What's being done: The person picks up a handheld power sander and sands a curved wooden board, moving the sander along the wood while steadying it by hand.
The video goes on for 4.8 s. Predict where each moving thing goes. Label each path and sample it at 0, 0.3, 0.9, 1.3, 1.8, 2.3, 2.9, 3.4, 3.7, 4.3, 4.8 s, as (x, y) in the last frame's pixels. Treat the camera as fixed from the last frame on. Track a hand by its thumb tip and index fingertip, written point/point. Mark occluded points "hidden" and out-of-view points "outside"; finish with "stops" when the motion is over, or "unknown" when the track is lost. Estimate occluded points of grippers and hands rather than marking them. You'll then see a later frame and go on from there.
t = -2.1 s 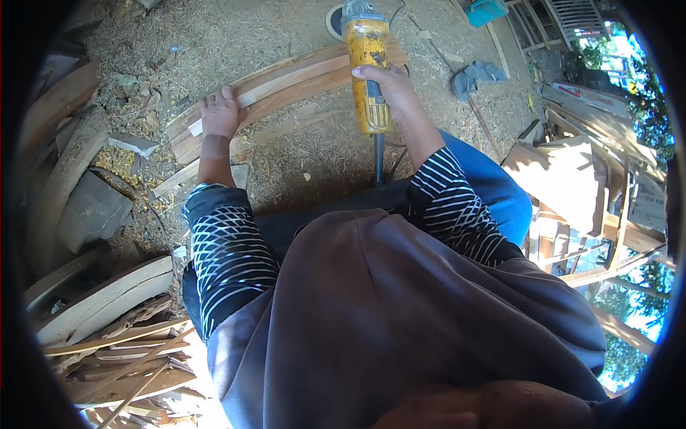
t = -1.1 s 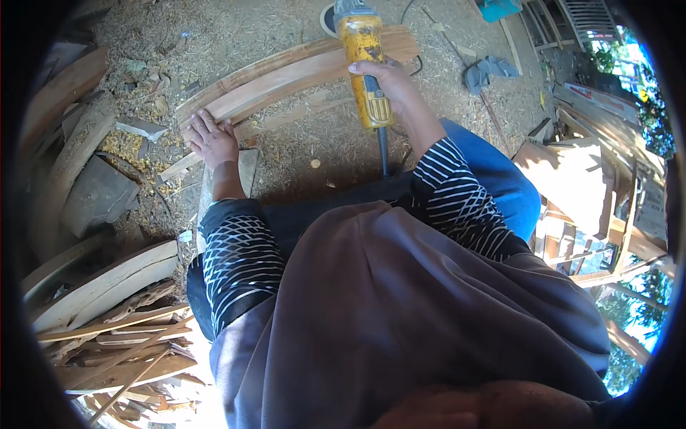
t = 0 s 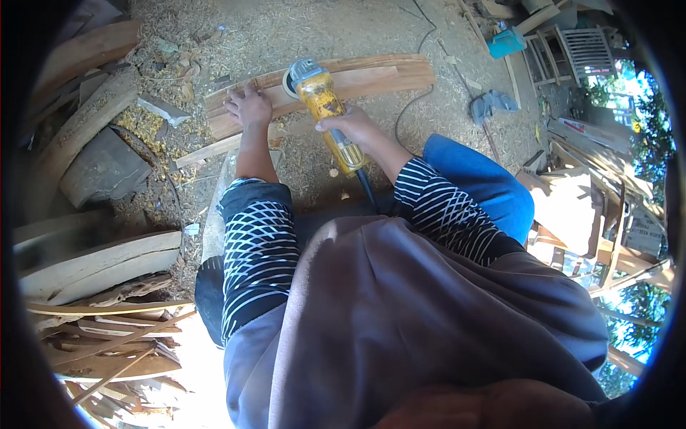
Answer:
yellow handheld power sander: (324, 107) (344, 105) (393, 95) (421, 91) (343, 101) (352, 103) (418, 84) (332, 112) (358, 105) (417, 87) (350, 106)
narrow pale curved wooden slat: (316, 86) (326, 82) (342, 78) (347, 70) (330, 77) (328, 78) (336, 69) (332, 80) (327, 81) (335, 71) (337, 77)
right hand: (319, 127)/(325, 116) (340, 122)/(344, 113) (385, 106)/(387, 104) (412, 93)/(412, 95) (341, 116)/(344, 107) (348, 120)/(353, 110) (408, 87)/(409, 88) (333, 130)/(334, 121) (353, 122)/(356, 114) (406, 92)/(407, 92) (349, 123)/(351, 119)

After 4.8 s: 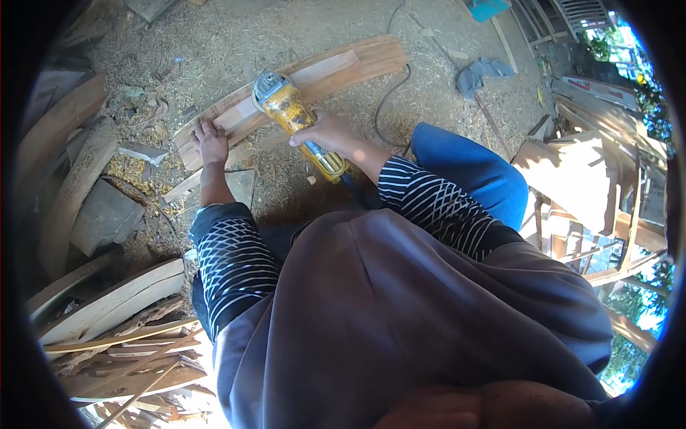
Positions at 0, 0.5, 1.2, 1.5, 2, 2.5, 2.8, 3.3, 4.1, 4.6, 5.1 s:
yellow handheld power sander: (296, 120) (362, 88) (303, 108) (335, 99) (349, 88) (336, 103) (380, 82) (399, 60) (346, 74) (284, 120) (311, 113)
narrow pale curved wooden slat: (279, 91) (278, 90) (280, 89) (281, 90) (280, 89) (280, 91) (273, 85) (275, 88) (249, 108) (238, 118) (244, 116)
left hand: (219, 126)/(209, 118) (219, 127)/(208, 118) (220, 128)/(208, 118) (220, 128)/(209, 119) (219, 128)/(209, 119) (219, 128)/(209, 118) (220, 122)/(208, 114) (264, 97)/(262, 86) (241, 122)/(237, 106) (232, 134)/(212, 118) (231, 134)/(213, 117)
right hand: (295, 141)/(303, 132) (351, 99)/(358, 96) (301, 127)/(309, 116) (330, 119)/(338, 109) (342, 102)/(347, 96) (331, 124)/(339, 113) (369, 92)/(374, 89) (388, 65)/(390, 62) (337, 90)/(340, 82) (284, 142)/(291, 127) (305, 132)/(315, 119)

